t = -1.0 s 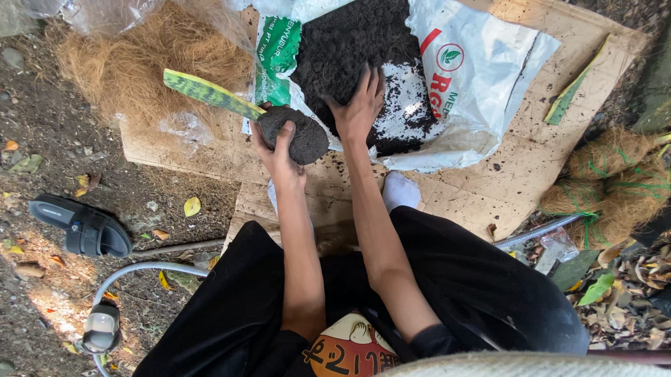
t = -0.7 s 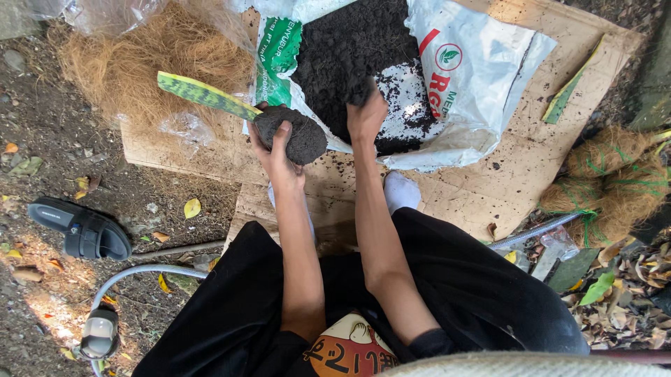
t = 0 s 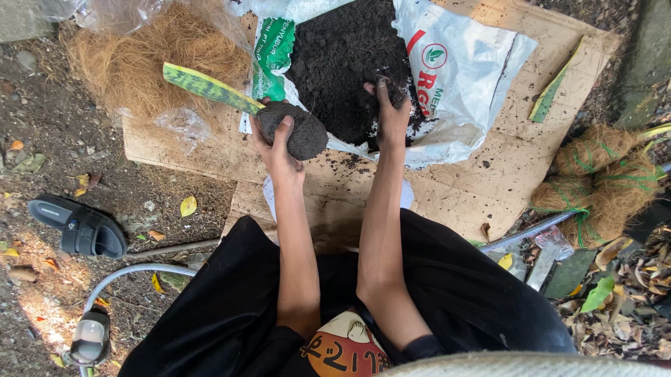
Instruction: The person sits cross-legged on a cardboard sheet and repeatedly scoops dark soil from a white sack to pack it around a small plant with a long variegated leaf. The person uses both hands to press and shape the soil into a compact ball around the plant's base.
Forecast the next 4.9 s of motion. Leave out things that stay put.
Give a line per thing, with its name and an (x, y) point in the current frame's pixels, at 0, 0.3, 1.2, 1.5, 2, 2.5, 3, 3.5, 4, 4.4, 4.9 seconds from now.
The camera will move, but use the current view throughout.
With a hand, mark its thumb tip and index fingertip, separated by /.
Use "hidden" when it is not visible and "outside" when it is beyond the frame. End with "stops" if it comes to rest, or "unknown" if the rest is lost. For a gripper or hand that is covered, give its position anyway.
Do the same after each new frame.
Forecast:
variegated leaf plant with soil ball: (285, 125) (287, 125) (317, 100) (327, 89) (374, 95) (372, 101) (390, 102) (378, 107) (377, 110) (347, 111) (375, 112)
left hand: (291, 120)/(265, 100) (293, 119)/(266, 98) (322, 88)/(302, 69) (338, 84)/(316, 58) (399, 107)/(382, 80) (398, 110)/(373, 84) (416, 115)/(395, 107) (402, 117)/(382, 104) (399, 127)/(380, 104) (358, 84)/(353, 84) (393, 121)/(383, 108)
right hand: (380, 79)/(376, 74) (355, 102)/(376, 77) (379, 91)/(370, 71) (396, 88)/(377, 64) (411, 83)/(371, 63) (414, 84)/(368, 73) (420, 101)/(386, 79) (417, 84)/(381, 77) (423, 90)/(379, 76) (438, 90)/(377, 76) (403, 83)/(382, 71)

